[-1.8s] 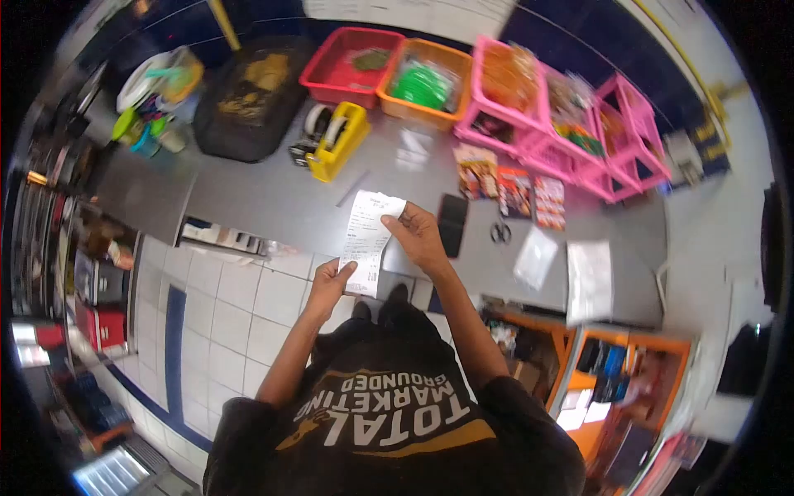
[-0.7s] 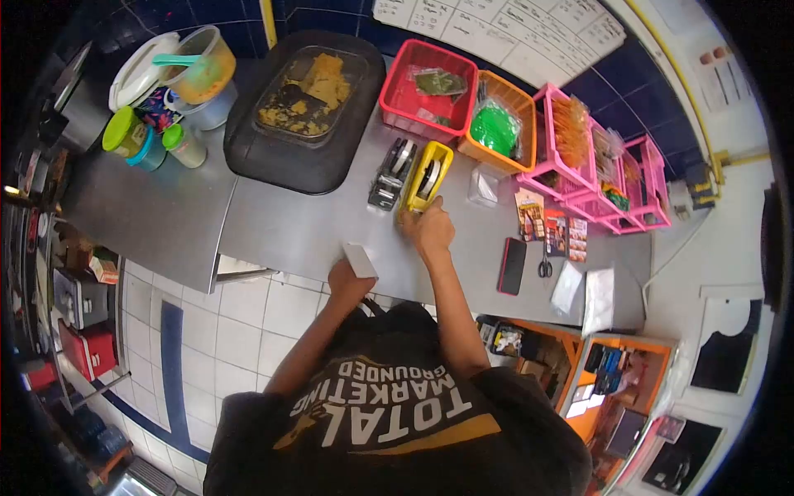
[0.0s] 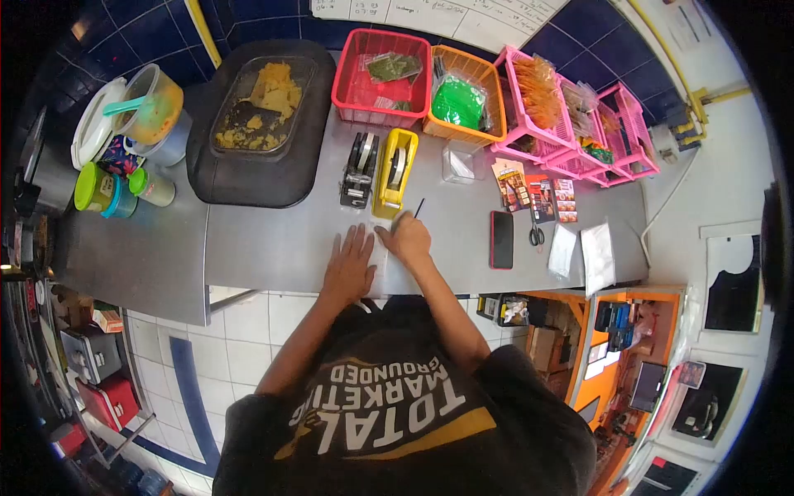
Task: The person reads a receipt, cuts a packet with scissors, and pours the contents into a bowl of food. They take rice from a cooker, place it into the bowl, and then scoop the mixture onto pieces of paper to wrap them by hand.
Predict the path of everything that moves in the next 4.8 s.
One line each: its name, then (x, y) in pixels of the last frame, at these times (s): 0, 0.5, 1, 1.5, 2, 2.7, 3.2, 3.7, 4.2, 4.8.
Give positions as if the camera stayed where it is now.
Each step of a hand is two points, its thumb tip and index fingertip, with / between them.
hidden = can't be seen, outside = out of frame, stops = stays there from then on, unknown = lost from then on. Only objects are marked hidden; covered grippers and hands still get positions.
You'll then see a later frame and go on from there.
orange sauce packet: hidden hidden hidden hidden (507, 169) (311, 237) (292, 257) (299, 251) (289, 246) (331, 250)
translucent plastic bowl of food: (151, 107) (151, 107) (151, 107) (151, 107) (149, 104) (151, 170) (222, 250) stops
mint green plastic scoop: (133, 105) (133, 105) (133, 105) (133, 105) (136, 107) (136, 162) (188, 258) (185, 242) (173, 247) (169, 258)
left hand: (374, 268)/(370, 235) (382, 251)/(378, 218) (383, 251)/(378, 220) (382, 247)/(379, 223) (127, 114)/(126, 136) (123, 203)/(125, 194) (173, 268)/(153, 245) (171, 266)/(172, 253) (177, 267)/(176, 269) (227, 272)/(217, 257)
right hand: (374, 231)/(396, 229) (389, 185)/(411, 183) (519, 140)/(521, 135) (554, 136)/(557, 131) (528, 171)/(529, 167) (329, 237)/(329, 231) (306, 254)/(305, 250) (316, 247)/(317, 241) (310, 243)/(305, 236) (346, 250)/(350, 246)

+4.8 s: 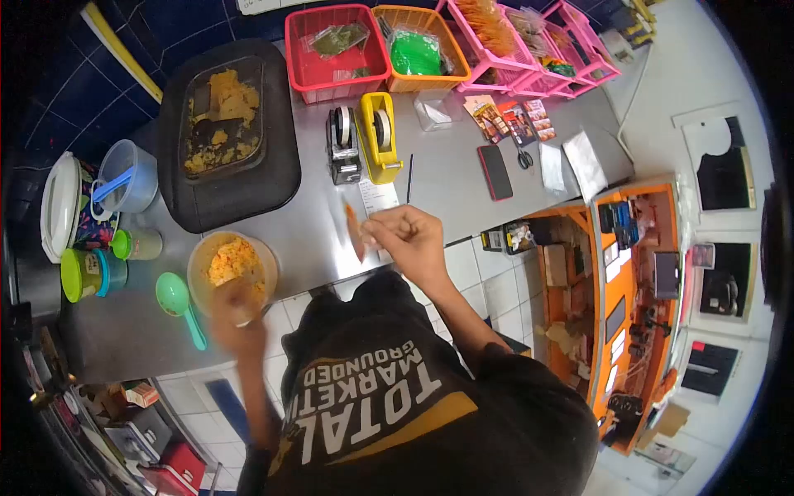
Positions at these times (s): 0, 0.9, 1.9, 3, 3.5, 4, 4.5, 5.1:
orange sauce packet: (355, 231) (588, 195) (566, 200) (574, 188) (571, 188) (565, 186) (553, 190) (544, 187)
black-handled scissors: (524, 156) (524, 156) (519, 164) (557, 186) (557, 185) (552, 182) (528, 171) (525, 180)
left hand: (253, 294)/(236, 283) (555, 163)/(546, 161) (521, 175)/(509, 169) (555, 194)/(551, 190) (557, 195)/(552, 191) (551, 189)/(548, 189) (529, 176)/(521, 167) (530, 186)/(527, 179)
right hand: (370, 225)/(371, 220) (599, 189)/(592, 185) (567, 192)/(559, 192) (572, 182)/(567, 182) (568, 184)/(564, 183) (561, 182)/(557, 184) (554, 181)/(548, 185) (569, 176)/(556, 172)

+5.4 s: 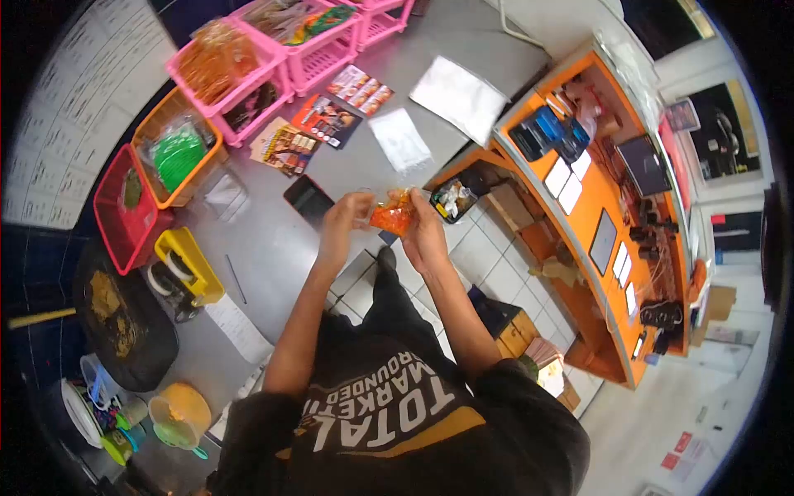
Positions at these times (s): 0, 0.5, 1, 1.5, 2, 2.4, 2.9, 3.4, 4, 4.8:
orange sauce packet: (392, 215) (468, 206) (442, 230) (401, 262) (247, 480) (192, 455) (177, 435) (181, 433) (188, 438) (188, 439)
left hand: (364, 203)/(366, 199) (456, 211)/(460, 207) (431, 238)/(434, 233) (386, 274)/(389, 270) (266, 495)/(245, 489) (203, 463)/(199, 455) (177, 446)/(187, 448) (180, 443)/(193, 446) (189, 443)/(196, 447) (182, 439)/(189, 444)
right hand: (417, 190)/(394, 193) (484, 191)/(472, 194) (459, 201)/(460, 204) (418, 266)/(408, 268) (266, 479)/(260, 477) (206, 461)/(219, 458) (184, 438)/(198, 443) stops

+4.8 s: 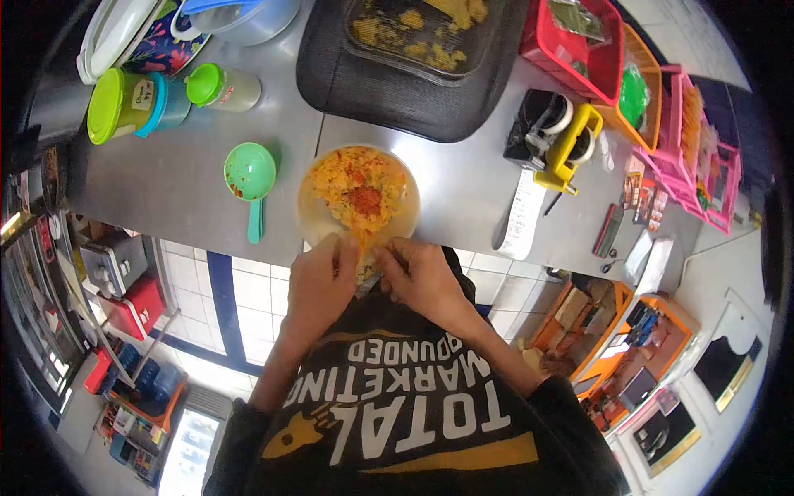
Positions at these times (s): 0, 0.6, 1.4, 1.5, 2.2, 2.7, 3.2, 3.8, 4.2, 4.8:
orange sauce packet: (365, 254) (575, 292) hidden hidden hidden hidden hidden hidden hidden hidden
red cooler lid: (114, 315) (114, 315) (114, 315) (114, 315) (114, 315) (114, 315) (134, 322) (131, 370) stops
left hand: (349, 244)/(341, 254) (476, 299)/(471, 283) (371, 354)/(371, 350) (346, 366)/(344, 362) (224, 368)/(225, 366) (187, 355)/(189, 353) (141, 342)/(138, 346) (135, 359)/(135, 363) stops
right hand: (380, 250)/(386, 269) (578, 304)/(579, 298) (454, 285)/(458, 281) (418, 289)/(419, 286) (184, 281)/(188, 279) (131, 306)/(133, 304) (117, 300)/(120, 297) (141, 298)/(137, 299) (143, 305)/(140, 307) (142, 288)/(137, 287)

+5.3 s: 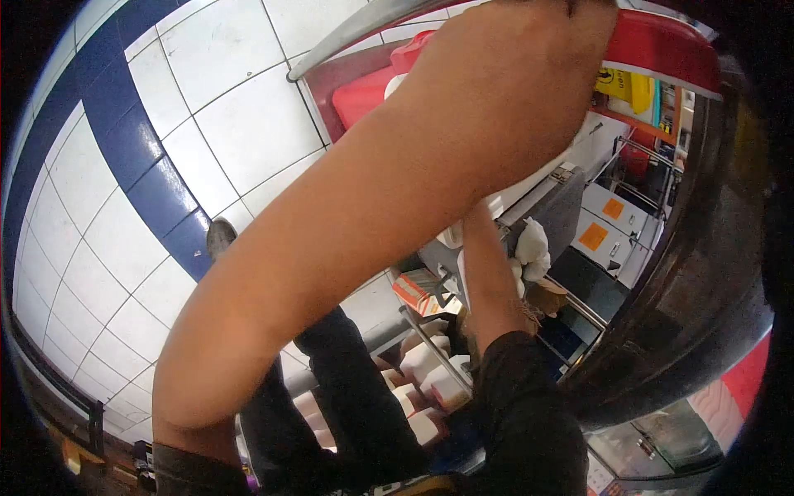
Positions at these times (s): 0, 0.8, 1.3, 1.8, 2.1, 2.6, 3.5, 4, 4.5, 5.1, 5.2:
red cooler lid: (645, 45) (651, 60) (493, 165) (494, 288) (494, 288) hidden hidden hidden hidden hidden hidden
white paper rice wrapper: hidden hidden (462, 355) outside outside outside outside outside outside outside outside
ball of white rice: hidden hidden (435, 332) outside outside outside outside outside hidden hidden hidden
left hand: (563, 50)/outside (566, 60)/(569, 24) (474, 268)/(496, 245) outside outside outside outside outside outside outside outside
right hand: (433, 152)/(456, 134) (463, 145)/(487, 133) (488, 335)/(467, 330) outside outside outside outside outside outside outside outside

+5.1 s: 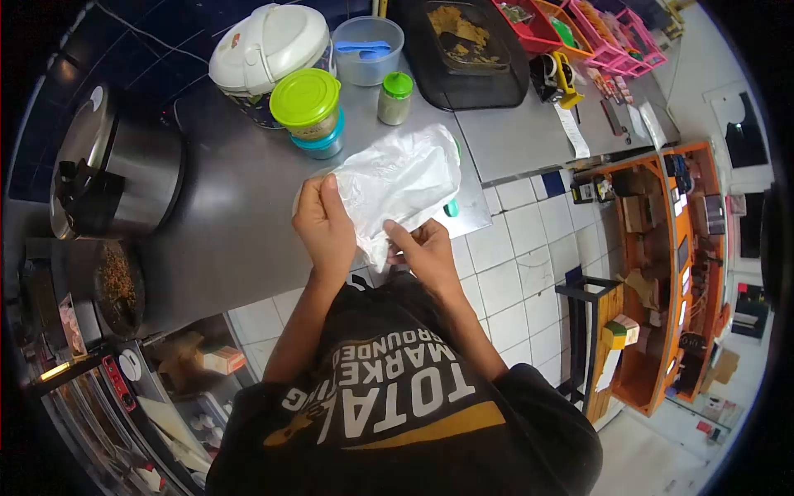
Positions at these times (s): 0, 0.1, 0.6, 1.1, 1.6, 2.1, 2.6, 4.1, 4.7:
mint green plastic scoop: (450, 206) (450, 206) (450, 206) (450, 206) (450, 206) (450, 206) (494, 145) (348, 193) (352, 211)
white paper rice wrapper: (395, 186) (399, 184) (403, 210) (415, 206) (403, 190) stops
small shaker jar with green lid: (395, 98) (395, 98) (395, 98) (395, 98) (401, 101) (408, 132) (399, 132) stops
left hand: (326, 177)/(332, 189) (326, 177)/(330, 189) (356, 189)/(357, 193) (377, 133)/(369, 125) (399, 105)/(401, 75) (405, 145)/(410, 112) (403, 173)/(398, 148) (308, 223)/(304, 213) (317, 230)/(311, 226)
right hand: (395, 217)/(396, 220) (401, 221)/(400, 229) (450, 201)/(441, 199) (444, 199)/(445, 207) (423, 174)/(428, 179) (416, 172)/(424, 178) (451, 195)/(462, 191) (378, 205)/(381, 195) (378, 208)/(381, 197)

